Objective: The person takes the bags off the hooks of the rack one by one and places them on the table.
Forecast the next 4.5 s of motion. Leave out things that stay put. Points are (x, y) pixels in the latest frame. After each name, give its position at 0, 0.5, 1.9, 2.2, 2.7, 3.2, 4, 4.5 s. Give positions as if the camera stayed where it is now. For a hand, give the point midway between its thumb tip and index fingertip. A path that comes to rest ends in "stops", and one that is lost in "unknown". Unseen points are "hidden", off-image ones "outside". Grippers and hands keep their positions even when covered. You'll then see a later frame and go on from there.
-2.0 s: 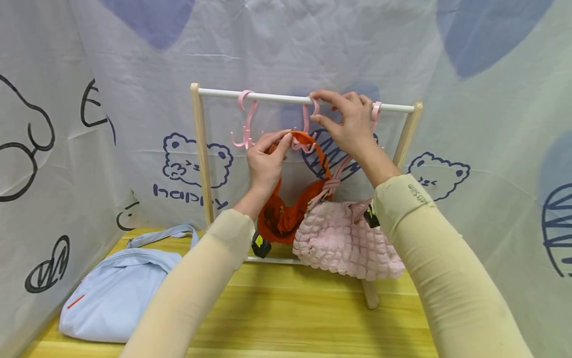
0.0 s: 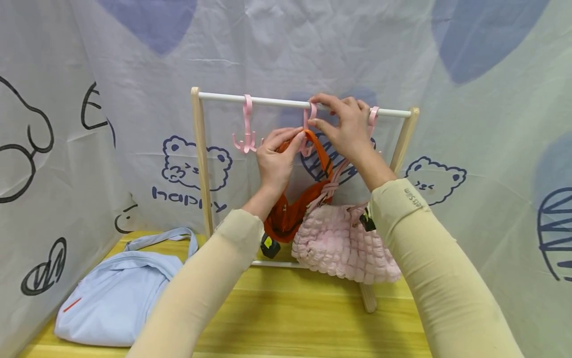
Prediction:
orange waist bag: (286, 216) (285, 216) (281, 224) (280, 225) (277, 228) (272, 229) (263, 233) (262, 254)
left hand: (299, 132) (300, 134) (292, 141) (287, 143) (277, 143) (268, 143) (251, 143) (242, 149)
right hand: (308, 115) (308, 114) (307, 114) (307, 114) (307, 114) (307, 115) (307, 113) (318, 122)

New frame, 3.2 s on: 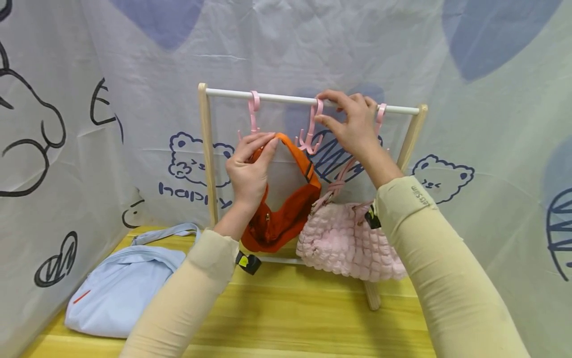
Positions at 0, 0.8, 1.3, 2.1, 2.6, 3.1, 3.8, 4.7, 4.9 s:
orange waist bag: (278, 225) (269, 229) (268, 250) (270, 259) (276, 261) (274, 269) (279, 278) (288, 278) (293, 279)
left hand: (274, 140) (258, 139) (248, 145) (250, 155) (255, 159) (255, 163) (253, 179) (259, 213) (262, 220)
right hand: (313, 111) (313, 110) (325, 119) (321, 199) (317, 225) (314, 235) (326, 236) (344, 228) (347, 226)

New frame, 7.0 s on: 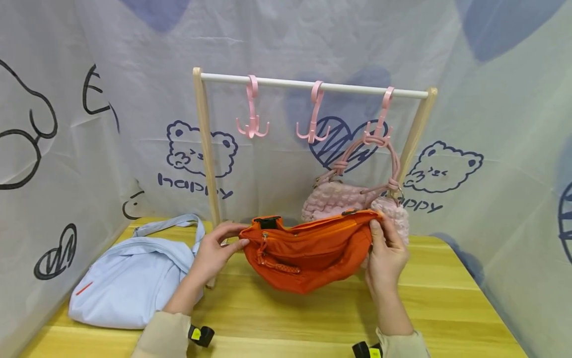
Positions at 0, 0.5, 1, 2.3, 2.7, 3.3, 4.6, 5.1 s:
orange waist bag: (307, 255) (296, 254) (287, 268) (283, 288) (283, 289) (282, 290) (289, 293) (289, 293)
left hand: (249, 231) (238, 227) (235, 235) (234, 253) (233, 257) (234, 258) (260, 235) (277, 203)
right hand: (369, 213) (353, 218) (340, 237) (330, 257) (328, 262) (327, 259) (333, 229) (362, 200)

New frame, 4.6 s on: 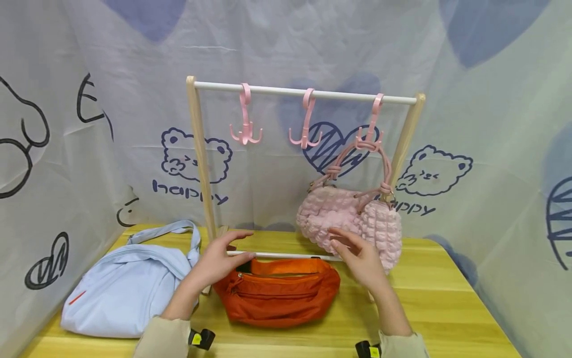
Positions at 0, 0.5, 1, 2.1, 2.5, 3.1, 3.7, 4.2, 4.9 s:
left hand: (255, 239) (271, 208) (295, 186) (341, 150) (351, 143) (353, 151) (351, 152) (350, 148) (351, 143)
right hand: (327, 233) (355, 204) (382, 164) (374, 105) stops

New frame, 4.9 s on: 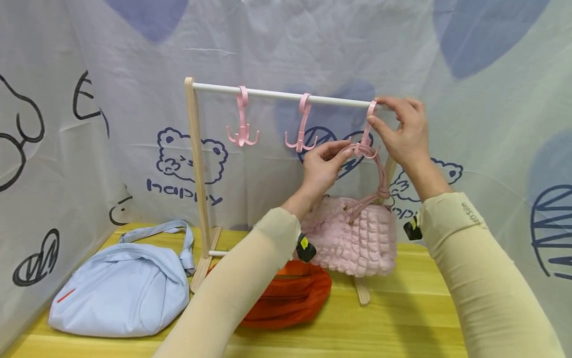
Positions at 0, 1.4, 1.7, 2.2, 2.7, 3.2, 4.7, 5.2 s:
pink quilted handbag: (349, 236) (349, 236) (349, 236) (349, 236) (349, 236) (349, 236) (327, 257) (323, 256)
left hand: (346, 148) (352, 138) (352, 137) (352, 136) (350, 139) (344, 140) (319, 154) (311, 157)
right hand: (367, 113) (367, 113) (367, 113) (366, 113) (366, 112) (367, 113) (370, 144) (366, 174)

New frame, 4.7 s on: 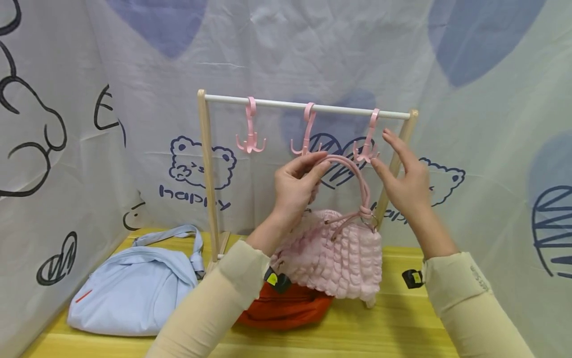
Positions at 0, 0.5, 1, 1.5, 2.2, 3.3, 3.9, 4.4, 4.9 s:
left hand: (323, 159) (315, 162) (314, 160) (310, 158) (302, 164) (299, 184) (282, 196) (270, 213) (265, 218)
right hand: (371, 149) (368, 177) (356, 201) (352, 218) (353, 220) (361, 211) (362, 209) (364, 207) (366, 205)

